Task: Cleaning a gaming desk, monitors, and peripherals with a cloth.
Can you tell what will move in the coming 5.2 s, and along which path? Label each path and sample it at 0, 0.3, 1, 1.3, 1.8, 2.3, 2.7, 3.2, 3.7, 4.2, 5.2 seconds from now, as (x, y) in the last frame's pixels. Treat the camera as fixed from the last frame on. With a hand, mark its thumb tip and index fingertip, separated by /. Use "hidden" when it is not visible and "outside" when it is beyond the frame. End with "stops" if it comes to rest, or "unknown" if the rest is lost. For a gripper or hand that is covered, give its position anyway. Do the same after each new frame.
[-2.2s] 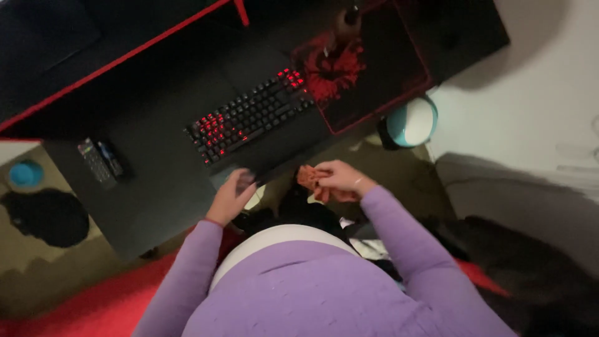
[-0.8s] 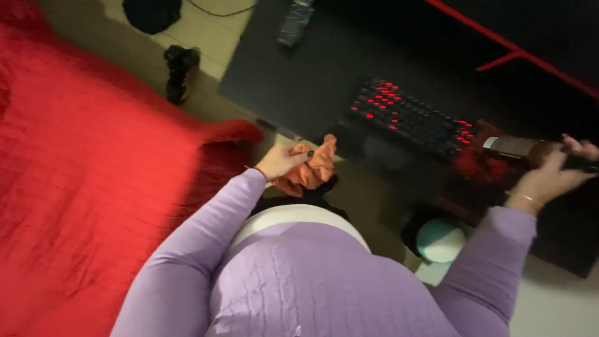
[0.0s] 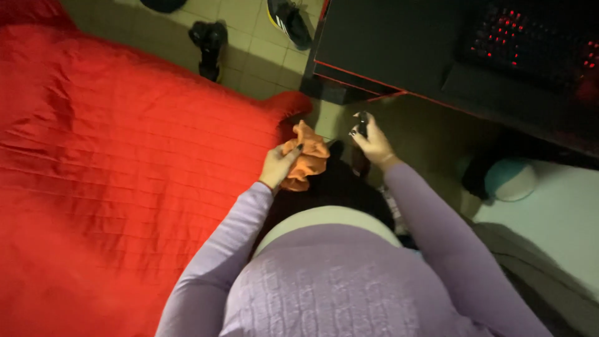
orange cleaning cloth: (305, 156) (298, 152) (298, 148) (300, 148) (304, 148) (302, 136) (319, 122) (331, 76) outside outside outside
brown spray bottle: (360, 129) (364, 119) (373, 111) (359, 89) (381, 65) outside outside outside outside hidden hidden
left hand: (298, 149)/(302, 146) (289, 147)/(291, 146) (289, 141)/(291, 142) (291, 143)/(292, 141) (292, 140)/(294, 135) (293, 133)/(294, 136) (308, 126)/(307, 132) (331, 81)/(339, 81) outside outside outside
right hand: (353, 135)/(356, 115) (355, 103)/(365, 90) (368, 97)/(378, 85) (354, 88)/(362, 72) (378, 60)/(396, 38) outside (437, 4)/outside (348, 77)/(346, 52) outside outside outside

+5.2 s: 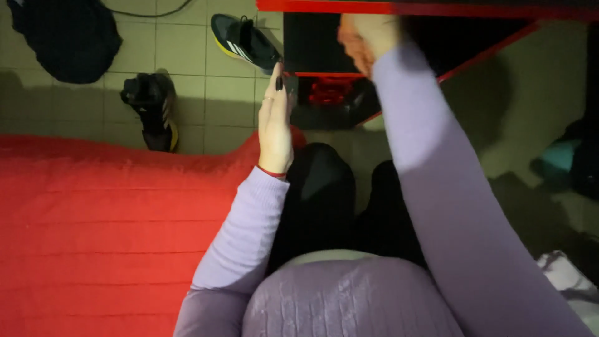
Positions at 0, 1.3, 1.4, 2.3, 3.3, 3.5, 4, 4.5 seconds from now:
orange cleaning cloth: (355, 45) outside outside (370, 98) (376, 91) (425, 133) (419, 105) (449, 86)
left hand: (281, 92)/(280, 68) (366, 6)/outside (359, 6)/outside (358, 47)/(350, 20) (329, 69)/(323, 38) (328, 72)/(321, 40) (335, 86)/(325, 44) (334, 89)/(326, 46)
right hand: (334, 27)/(345, 27) outside outside (385, 78)/(387, 63) (362, 123)/(351, 105) (439, 146)/(435, 132) (427, 115)/(439, 107) (456, 85)/(478, 76)

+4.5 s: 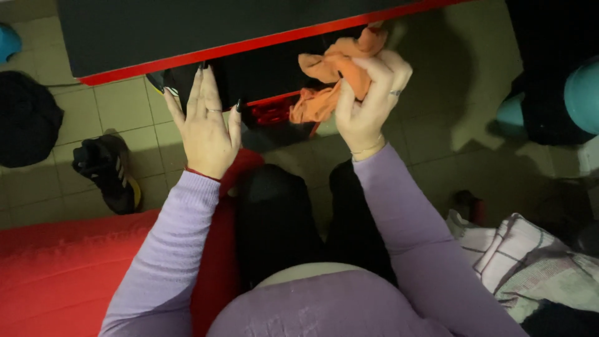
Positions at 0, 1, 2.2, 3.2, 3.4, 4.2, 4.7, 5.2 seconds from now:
orange cleaning cloth: (337, 75) (303, 105) (455, 69) (441, 14) (391, 34) (376, 82) (321, 106) (351, 102)
left hand: (236, 108)/(204, 70) (220, 106)/(179, 76) (341, 58)/(344, 26) (346, 66)/(340, 18) (346, 77)/(361, 24) (241, 141)/(231, 124) (231, 142)/(219, 127) (230, 141)/(216, 132)
right hand: (346, 71)/(359, 57) (299, 119)/(293, 102) (506, 41)/(506, 16) (438, 36)/outside (401, 63)/(390, 35) (385, 87)/(384, 76) (331, 107)/(321, 94) (362, 110)/(356, 97)

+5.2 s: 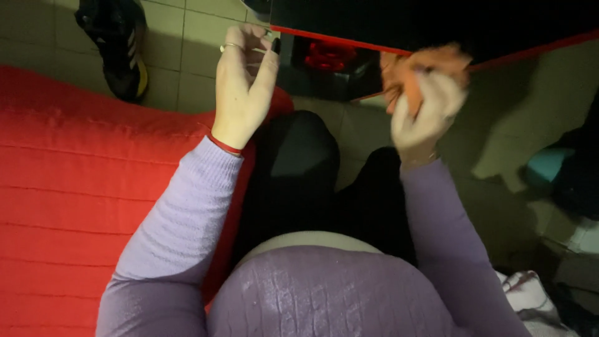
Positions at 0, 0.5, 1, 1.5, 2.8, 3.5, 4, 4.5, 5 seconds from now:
orange cleaning cloth: (414, 75) (402, 66) (366, 78) hidden (351, 89) (344, 136) (368, 71) (290, 100) (273, 95)
left hand: (274, 52)/(264, 33) (267, 55)/(257, 22) (262, 60)/(255, 33) (260, 64)/(263, 42) (262, 69)/(268, 48) (266, 78)/(278, 68) (264, 81)/(276, 72) (254, 84)/(232, 40) (224, 69)/(221, 57)
right hand: (418, 89)/(423, 71) (377, 77)/(379, 57) (361, 99)/(357, 79) (352, 116)/(349, 112) (349, 109)/(348, 99) (358, 138)/(348, 109) (385, 83)/(400, 37) (317, 86)/(294, 45) (305, 88)/(284, 47)

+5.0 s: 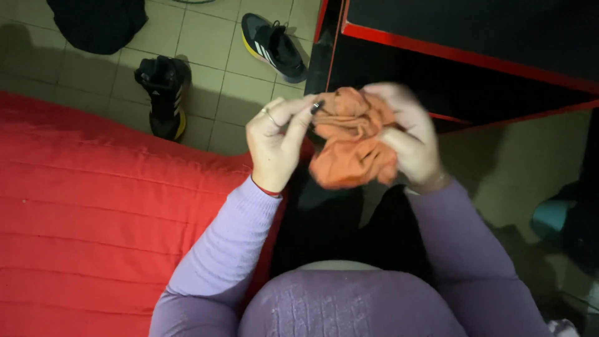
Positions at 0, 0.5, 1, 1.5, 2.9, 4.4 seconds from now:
orange cleaning cloth: (352, 137) (408, 89) (349, 109) (446, 68) (442, 29) (398, 188)
left hand: (310, 111)/(311, 100) (284, 89)/(281, 90) (281, 83)/(287, 85) (304, 97)/(307, 93) (291, 125)/(295, 126) (295, 117)/(296, 122)
right hand: (382, 132)/(365, 95) (421, 81)/(455, 63) (375, 105)/(352, 81) (442, 73)/(465, 59) (463, 46)/outside (411, 198)/(422, 184)

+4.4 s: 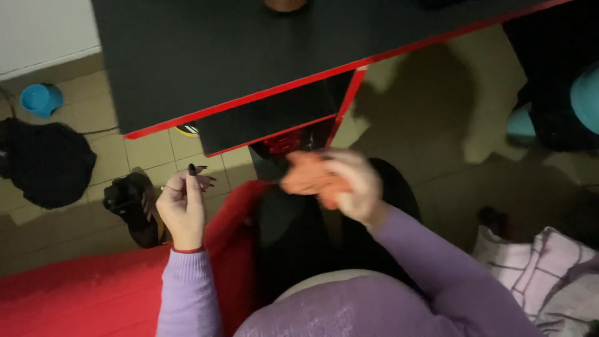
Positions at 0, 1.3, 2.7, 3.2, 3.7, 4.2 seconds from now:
orange cleaning cloth: (314, 178) (312, 132) (318, 151) (318, 164) (282, 118) (309, 158)
left hand: (192, 173)/(200, 174) (275, 185)/(274, 182) (268, 184)/(269, 179) (269, 181)/(272, 177) (203, 175)/(216, 167) (246, 208)/(244, 193)
right hand: (334, 178)/(329, 163) (322, 136)/(321, 109) (337, 159)/(320, 140) (336, 173)/(320, 155) (256, 124)/(244, 112) (303, 185)/(299, 175)

